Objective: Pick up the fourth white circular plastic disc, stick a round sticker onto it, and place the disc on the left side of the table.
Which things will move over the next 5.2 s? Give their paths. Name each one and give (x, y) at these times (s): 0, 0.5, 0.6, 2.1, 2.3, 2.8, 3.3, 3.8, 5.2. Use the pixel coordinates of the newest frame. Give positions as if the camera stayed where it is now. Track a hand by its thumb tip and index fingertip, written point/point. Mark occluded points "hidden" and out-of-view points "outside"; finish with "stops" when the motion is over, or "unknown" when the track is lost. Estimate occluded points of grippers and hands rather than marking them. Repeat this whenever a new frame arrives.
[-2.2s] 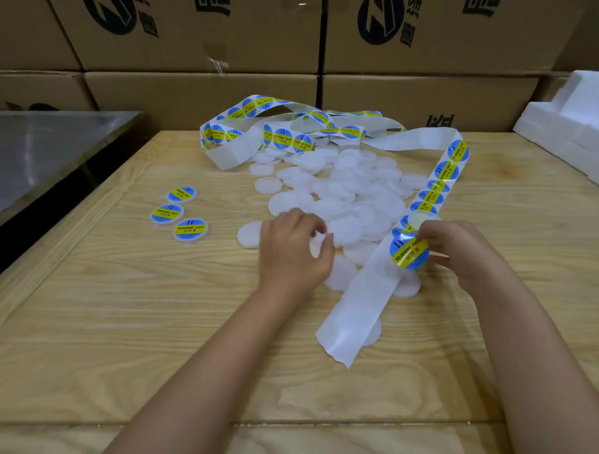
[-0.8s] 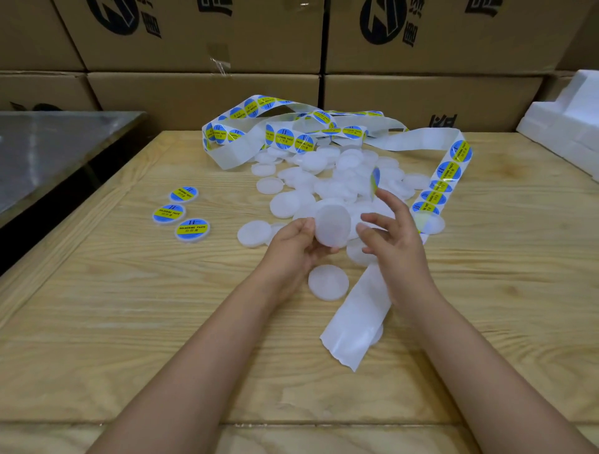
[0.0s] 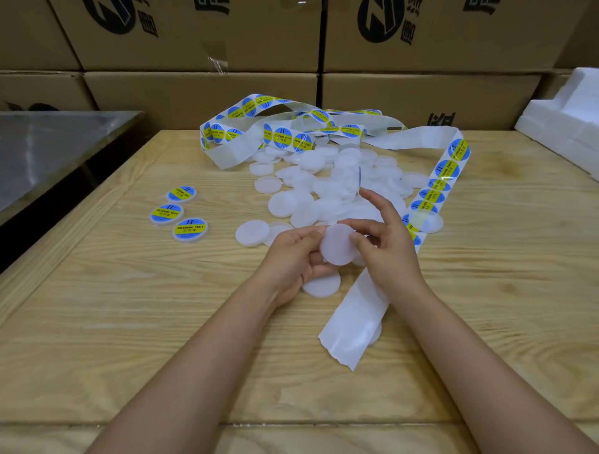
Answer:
white plastic disc: (339, 244) (332, 232) (334, 231) (341, 234) (341, 234) (343, 233) (343, 228) (338, 231) (174, 225)
round blue and yellow sticker: (360, 179) (345, 221) (342, 226) (341, 233) (341, 233) (343, 233) (343, 227) (338, 230) (174, 224)
left hand: (323, 233)/(341, 232) (314, 233)/(331, 225) (315, 232)/(333, 226) (325, 225)/(339, 227) (325, 224)/(339, 227) (328, 228)/(338, 225) (326, 224)/(330, 227) (320, 217)/(334, 221) (152, 226)/(148, 219)
right hand: (355, 236)/(359, 190) (359, 211)/(357, 222) (358, 215)/(357, 224) (352, 215)/(354, 227) (354, 216)/(355, 226) (354, 216)/(360, 209) (325, 223)/(355, 213) (350, 217)/(356, 221) (409, 231)/(408, 218)

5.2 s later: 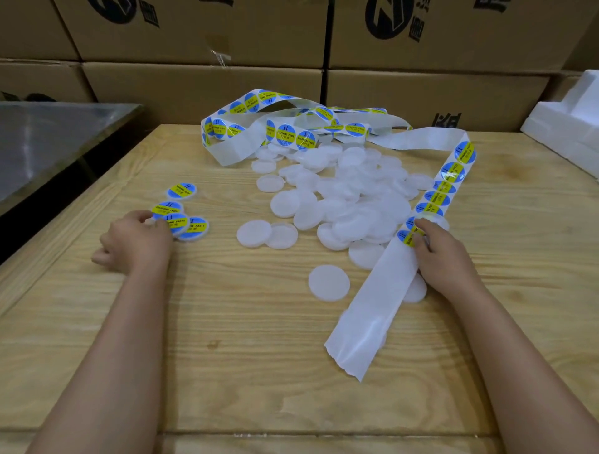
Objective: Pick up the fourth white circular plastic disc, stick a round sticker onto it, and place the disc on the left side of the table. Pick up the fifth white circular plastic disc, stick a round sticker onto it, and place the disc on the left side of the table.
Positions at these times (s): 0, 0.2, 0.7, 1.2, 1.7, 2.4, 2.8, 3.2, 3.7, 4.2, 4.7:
round blue and yellow sticker: (410, 237) (411, 239) (405, 241) (409, 251) (412, 250) (407, 262) (407, 217) (387, 192) (392, 167) (387, 200) (357, 222)
left hand: (151, 224)/(148, 216) (170, 201)/(174, 189) (388, 281)/(394, 265) (395, 269)/(378, 290) (392, 263)/(374, 287) (381, 261)/(368, 283) (340, 244)/(342, 218) (343, 240)/(345, 231) (340, 223)/(342, 212) (338, 226)/(341, 227) (341, 230)/(342, 232)
right hand: (415, 235)/(414, 221) (408, 241)/(412, 226) (425, 238)/(414, 221) (398, 244)/(411, 238) (401, 240)/(417, 239) (393, 250)/(408, 261) (419, 208)/(413, 217) (368, 220)/(386, 200) (361, 226)/(390, 177) (399, 203)/(399, 201) (369, 216)/(366, 218)

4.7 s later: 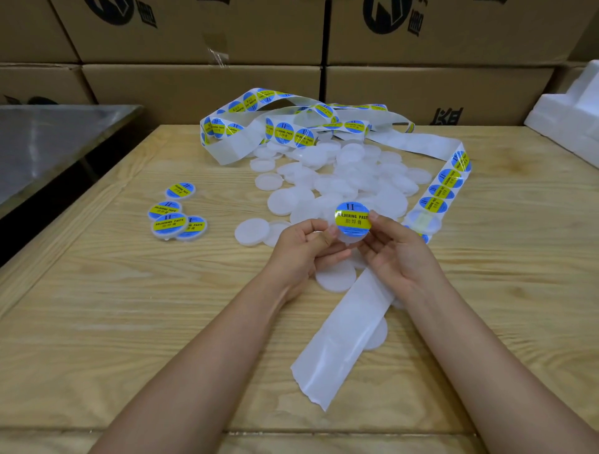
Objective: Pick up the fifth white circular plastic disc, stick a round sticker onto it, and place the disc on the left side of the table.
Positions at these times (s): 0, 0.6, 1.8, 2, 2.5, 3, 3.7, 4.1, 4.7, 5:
white plastic disc: (347, 225) (349, 224) (352, 222) (356, 228) (354, 223) (354, 225) (328, 219) (194, 179) (189, 208) (179, 211)
white plastic disc: (423, 222) (423, 222) (423, 222) (423, 222) (423, 222) (423, 222) (423, 222) (418, 221) (418, 227) (399, 224)
round blue and yellow sticker: (353, 219) (350, 222) (351, 221) (356, 228) (354, 223) (354, 225) (329, 219) hidden hidden hidden
left hand: (337, 227)/(338, 229) (336, 228)/(340, 233) (342, 225)/(342, 235) (347, 232)/(343, 235) (348, 234)/(340, 235) (338, 226)/(340, 232) (314, 220)/(320, 216) (186, 196)/(186, 186) (182, 210)/(184, 195) (278, 217)/(277, 187)
right hand: (365, 213)/(362, 214) (364, 216)/(362, 217) (365, 213)/(390, 188) (368, 208)/(373, 215) (336, 219)/(361, 208) (370, 206)/(371, 216) (327, 234)/(354, 200) (403, 214)/(413, 201) (428, 237)/(424, 235) (389, 221)/(386, 219)

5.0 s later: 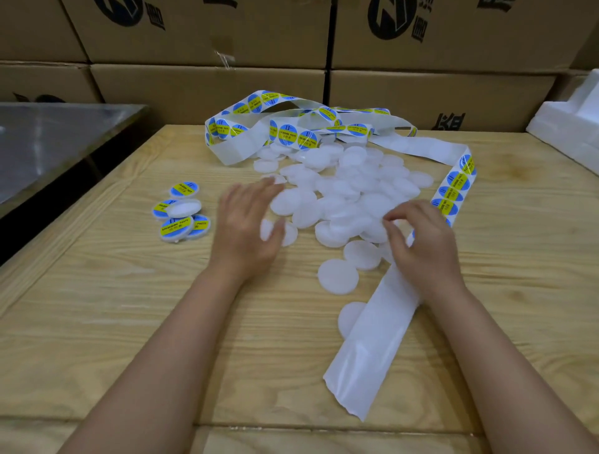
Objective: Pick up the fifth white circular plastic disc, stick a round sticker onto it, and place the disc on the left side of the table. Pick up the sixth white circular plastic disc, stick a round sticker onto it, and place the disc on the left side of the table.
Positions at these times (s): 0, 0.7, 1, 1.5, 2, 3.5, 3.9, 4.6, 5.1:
white plastic disc: (400, 226) (337, 242) (312, 249) (312, 249) (312, 249) (308, 222) (323, 233) (334, 245) (334, 245)
round blue and yellow sticker: hidden (423, 234) (423, 244) (426, 239) (422, 246) (377, 212) (348, 227) (336, 244) (335, 243)
long white sticker backing strip: (458, 181) (457, 180) (448, 187) (444, 189) (450, 188) stops
left hand: (281, 217)/(281, 187) (342, 248)/(341, 240) (393, 289)/(395, 281) (393, 288)/(398, 279) (391, 288)/(396, 280) (314, 208)/(316, 208) (311, 222)/(327, 225) (323, 224)/(340, 237) (323, 225)/(342, 237)
right hand: (390, 223)/(388, 220) (423, 233)/(420, 229) (415, 242)/(423, 230) (419, 239)/(432, 227) (412, 237)/(423, 248) (391, 207)/(388, 209) (365, 218)/(356, 220) (349, 232)/(344, 234) (347, 230)/(345, 237)

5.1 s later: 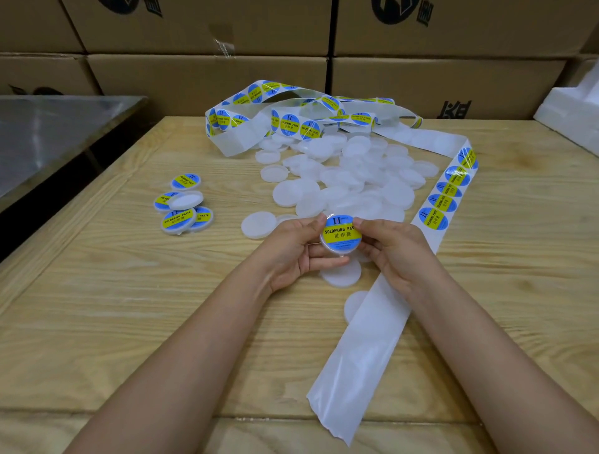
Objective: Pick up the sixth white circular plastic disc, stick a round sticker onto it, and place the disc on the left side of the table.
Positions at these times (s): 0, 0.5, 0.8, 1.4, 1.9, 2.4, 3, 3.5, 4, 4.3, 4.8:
white plastic disc: (340, 235) (340, 234) (340, 236) (338, 235) (340, 233) (344, 233) (339, 229) (339, 232) (338, 227) (338, 230) (193, 194)
round blue and yellow sticker: (341, 233) (341, 233) (340, 234) (338, 233) (340, 232) (344, 232) (339, 228) (339, 231) (338, 226) (338, 230) (194, 193)
left hand: (328, 215)/(347, 228) (328, 217)/(348, 228) (328, 218)/(348, 228) (328, 219)/(346, 228) (330, 218)/(348, 228) (331, 215)/(352, 224) (323, 212)/(341, 221) (326, 209)/(347, 224) (336, 236)/(346, 218) (330, 236)/(336, 212) (187, 195)/(176, 172)
right hand: (353, 220)/(351, 227) (349, 224)/(350, 231) (350, 223)/(351, 231) (350, 223)/(352, 231) (351, 222)/(355, 222) (354, 208)/(356, 217) (325, 233)/(344, 212) (355, 214)/(353, 220) (343, 227)/(347, 210) (357, 217)/(353, 218) (417, 204)/(413, 196)

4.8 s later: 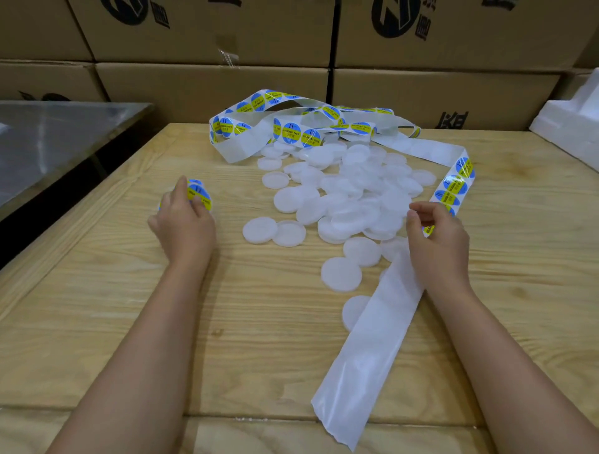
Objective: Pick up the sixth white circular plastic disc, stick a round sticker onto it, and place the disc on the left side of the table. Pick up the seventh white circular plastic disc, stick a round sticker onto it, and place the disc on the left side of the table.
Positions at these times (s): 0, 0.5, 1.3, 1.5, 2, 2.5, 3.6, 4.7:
white plastic disc: (260, 230) (260, 230) (260, 230) (260, 230) (260, 230) (260, 230) (279, 207) (331, 226)
round blue and yellow sticker: (431, 227) (432, 225) (433, 240) (434, 239) (433, 240) (424, 246) (392, 200) (356, 209)
long white sticker backing strip: (456, 185) (455, 186) (445, 191) stops
left hand: (191, 200)/(181, 178) (181, 203)/(171, 183) (400, 306)/(401, 304) (397, 302)/(397, 301) (395, 300)/(396, 299) (389, 298)/(391, 297) (295, 206)/(276, 188) (323, 233)/(326, 213)
right hand: (413, 211)/(410, 204) (439, 232)/(432, 219) (433, 237)/(439, 227) (431, 237)/(441, 225) (428, 235)/(439, 228) (420, 246)/(427, 251) (405, 201)/(407, 199) (372, 212)/(362, 208)

